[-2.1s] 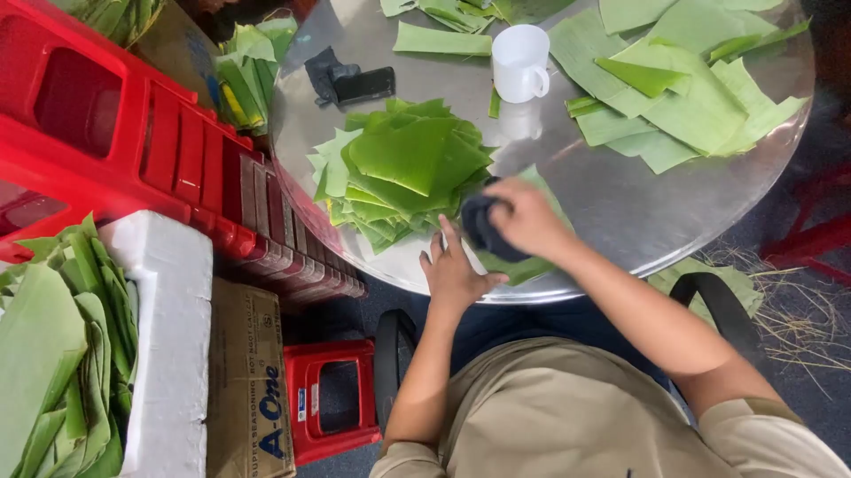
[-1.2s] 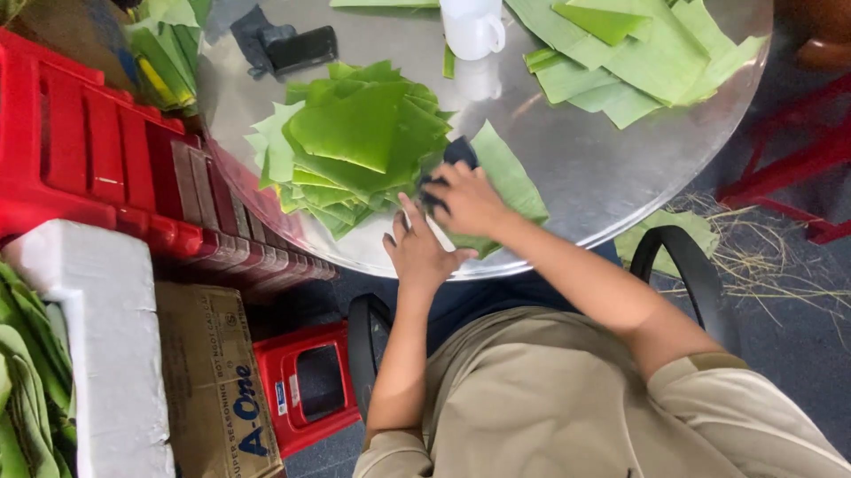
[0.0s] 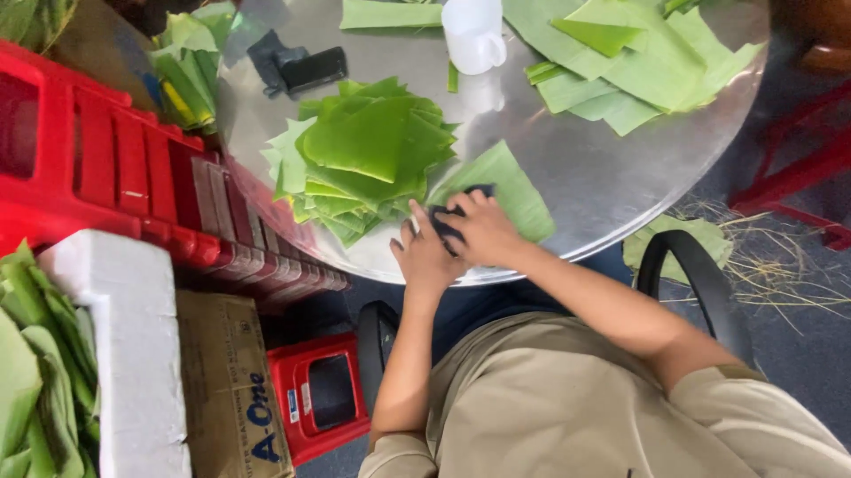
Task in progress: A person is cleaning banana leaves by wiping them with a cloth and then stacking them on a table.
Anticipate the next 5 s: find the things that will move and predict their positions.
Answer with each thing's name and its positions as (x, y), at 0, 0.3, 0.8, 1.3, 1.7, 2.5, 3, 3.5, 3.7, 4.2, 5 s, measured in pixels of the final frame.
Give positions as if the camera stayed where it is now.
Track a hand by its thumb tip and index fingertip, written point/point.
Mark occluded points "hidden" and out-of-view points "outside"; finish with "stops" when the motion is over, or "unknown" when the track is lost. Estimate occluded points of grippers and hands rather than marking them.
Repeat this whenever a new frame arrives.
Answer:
dark wiping cloth: (459, 212) (490, 227) (511, 178) (492, 232) (502, 153) (487, 187) (484, 189) (486, 182) stops
square banana leaf piece: (497, 193) (487, 195) (481, 210) (486, 196) (483, 208) (478, 214) stops
left hand: (473, 261)/(409, 205) (480, 266)/(413, 203) (478, 269)/(415, 202) (477, 266)/(417, 200) (480, 271)/(419, 200) (460, 216)/(450, 206) (391, 241)/(392, 234) (360, 278)/(355, 295) (427, 245)/(421, 223) (380, 288)/(362, 285) (313, 333)/(248, 314)
right hand: (450, 240)/(440, 219) (487, 250)/(474, 231) (509, 191)/(507, 170) (488, 251)/(470, 234) (487, 172)/(485, 151) (485, 182)/(479, 173) (486, 187)/(479, 177) (484, 204)/(472, 183) stops

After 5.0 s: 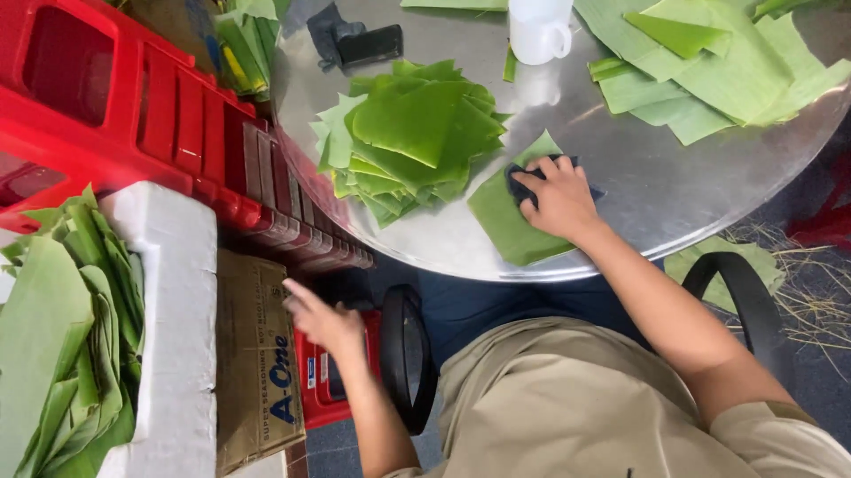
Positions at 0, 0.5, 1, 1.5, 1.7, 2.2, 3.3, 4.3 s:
dark wiping cloth: (532, 181) (525, 180) (525, 204) (537, 186) (523, 192) (539, 216) (585, 127) (625, 163)
square banana leaf piece: (519, 210) (519, 210) (549, 198) (549, 181) (544, 175) (536, 178) (540, 187) (538, 192)
left hand: (343, 309)/(284, 283) (500, 245)/(473, 201) (498, 256)/(462, 196) (511, 246)/(482, 180) (510, 244)/(485, 179) (512, 238)/(479, 172) (554, 262)/(545, 233) (495, 200)/(482, 182)
right hand: (527, 200)/(518, 179) (524, 205)/(509, 186) (501, 241)/(486, 217) (503, 215)/(490, 204) (510, 216)/(493, 201) (532, 239)/(519, 224) (589, 123)/(583, 101) (622, 162)/(626, 131)

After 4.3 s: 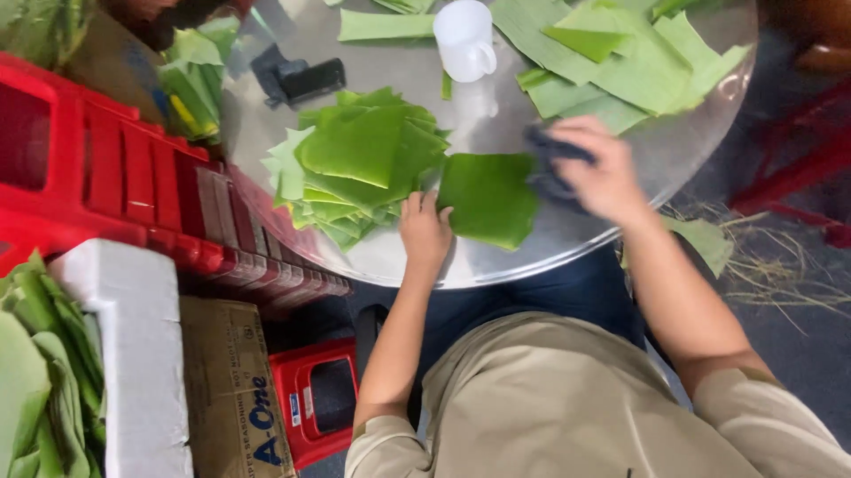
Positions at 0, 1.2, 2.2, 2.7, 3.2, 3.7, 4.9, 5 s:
dark wiping cloth: (555, 162) (508, 203) (548, 170) (566, 159) (582, 138) (603, 159) (702, 165) (712, 167)
left hand: (448, 211)/(433, 195) (456, 234)/(441, 226) (537, 221)/(526, 181) (537, 222)/(527, 181) (537, 221)/(527, 180) (536, 222)/(528, 181) (664, 234)/(676, 197) (653, 247)/(664, 213)
right hand: (552, 161)/(549, 133) (488, 225)/(473, 207) (554, 188)/(536, 174) (546, 171)/(545, 168) (558, 150)/(550, 142) (574, 169)/(567, 162) (705, 172)/(724, 135) (737, 162)/(753, 130)

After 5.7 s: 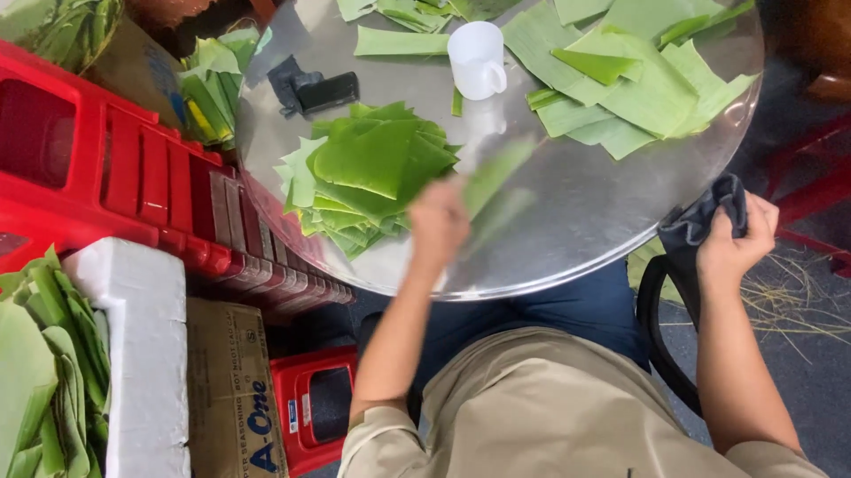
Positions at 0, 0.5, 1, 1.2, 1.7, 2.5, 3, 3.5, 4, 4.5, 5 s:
dark wiping cloth: (707, 212) (699, 211) (684, 221) (688, 220) (592, 240) (556, 210) (465, 231) (462, 228) (471, 232) (455, 229) (450, 234)
square banana leaf piece: (492, 177) (351, 118) (348, 134) stops
spotted rectangular banana leaf piece: (568, 116) (568, 116) (575, 106) (573, 112) (486, 228) (479, 219) (492, 202) (499, 211) (501, 211) (502, 212) (494, 209)
long ribbed banana leaf piece: (548, 54) (548, 54) (548, 54) (569, 57) (523, 133) (550, 96) (545, 104) stops
curled banana leaf piece: (597, 64) (597, 64) (597, 64) (597, 81) (543, 190) (601, 155) (596, 166) stops
left hand: (448, 206)/(467, 178) (365, 131)/(363, 123) (582, 106)/(583, 110) (570, 138)/(565, 147) (449, 272)/(455, 269) (443, 278)/(435, 266) (424, 257)/(417, 245) (440, 262)/(421, 243) (444, 267)/(430, 245) (442, 270)/(438, 239) (438, 280)/(450, 261)
right hand: (727, 210)/(731, 191) (719, 209)/(726, 192) (691, 219)/(695, 203) (692, 219)/(699, 202) (595, 236)/(597, 221) (548, 177)/(545, 163) (451, 256)/(437, 239) (440, 252)/(425, 237) (445, 255)/(444, 253) (453, 243)/(442, 232) (456, 261)/(435, 253)

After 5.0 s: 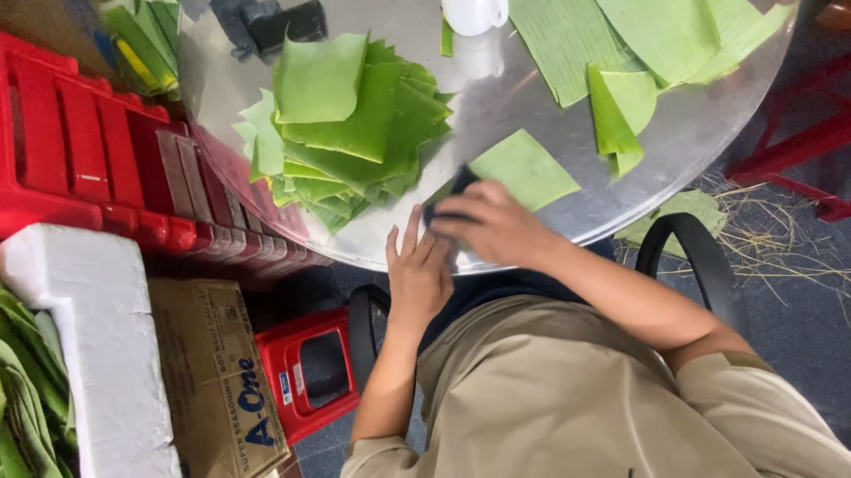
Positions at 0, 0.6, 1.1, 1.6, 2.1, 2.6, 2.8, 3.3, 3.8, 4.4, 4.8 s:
dark wiping cloth: (452, 202) (449, 234) (456, 240) (464, 267) (449, 268) (474, 258) (479, 235) (555, 190) (508, 224) (540, 183) (478, 202)
spotted rectangular banana leaf piece: (513, 179) (517, 191) (517, 191) (517, 191) (517, 191) (517, 191) (517, 191) (517, 191) (517, 191) (517, 191) (538, 184)
left hand: (438, 252)/(451, 231) (441, 260)/(467, 252) (428, 261)/(448, 247) (433, 254)/(439, 230) (432, 250)/(442, 208) (448, 240)/(462, 211) (456, 209)/(471, 200) (472, 219)/(466, 184) (503, 218)/(492, 218) (488, 232)/(469, 223) (501, 249)/(457, 233)
right hand: (460, 233)/(435, 224) (470, 256)/(433, 250) (479, 263)/(441, 256) (453, 264)/(473, 252) (439, 302)/(468, 294) (500, 279)/(511, 220) (503, 252)/(483, 203) (583, 154)/(569, 170) (554, 168)/(554, 184) (533, 194)/(566, 133) (486, 223)/(478, 188)

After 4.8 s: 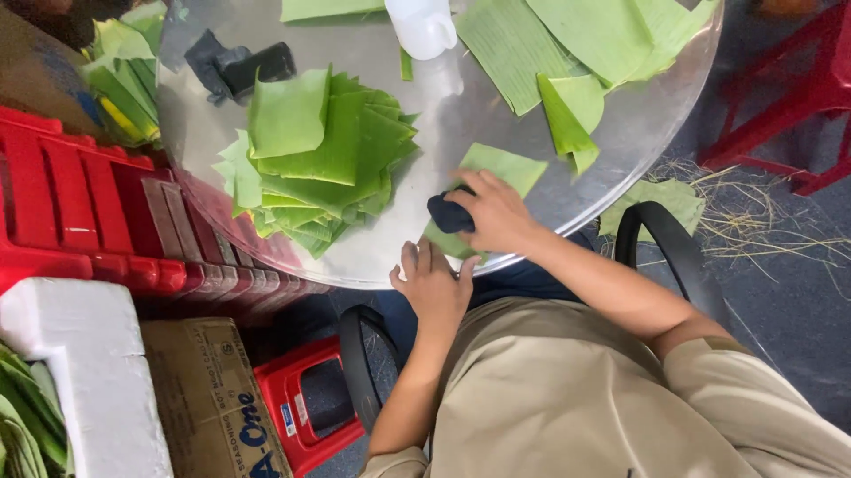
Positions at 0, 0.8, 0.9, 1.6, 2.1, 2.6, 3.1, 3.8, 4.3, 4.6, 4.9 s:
dark wiping cloth: (451, 212) (440, 220) (420, 233) (497, 164) (591, 140) (562, 168) (424, 236) (456, 235) (545, 149) (525, 171) (547, 154)
spotted rectangular banana leaf piece: (492, 189) (483, 191) (484, 191) (470, 203) (467, 216) (455, 225) (469, 210) (463, 210) (454, 214) (463, 208) (472, 205)
left hand: (478, 256)/(434, 244) (472, 261)/(423, 242) (469, 263)/(428, 251) (472, 262)/(424, 242) (446, 269)/(460, 259) (401, 225)/(402, 221) (425, 267)/(413, 245) (428, 285)/(400, 231) (432, 280)/(407, 235) (441, 215)/(429, 199) (463, 193)/(454, 185)
right hand: (461, 232)/(449, 199) (428, 228)/(414, 217) (421, 241)/(407, 228) (494, 178)/(485, 159) (606, 118)/(596, 91) (569, 152)/(566, 126) (413, 246)/(403, 230) (422, 260)/(408, 242) (538, 145)/(538, 121) (532, 140)/(524, 128) (579, 120)/(562, 112)

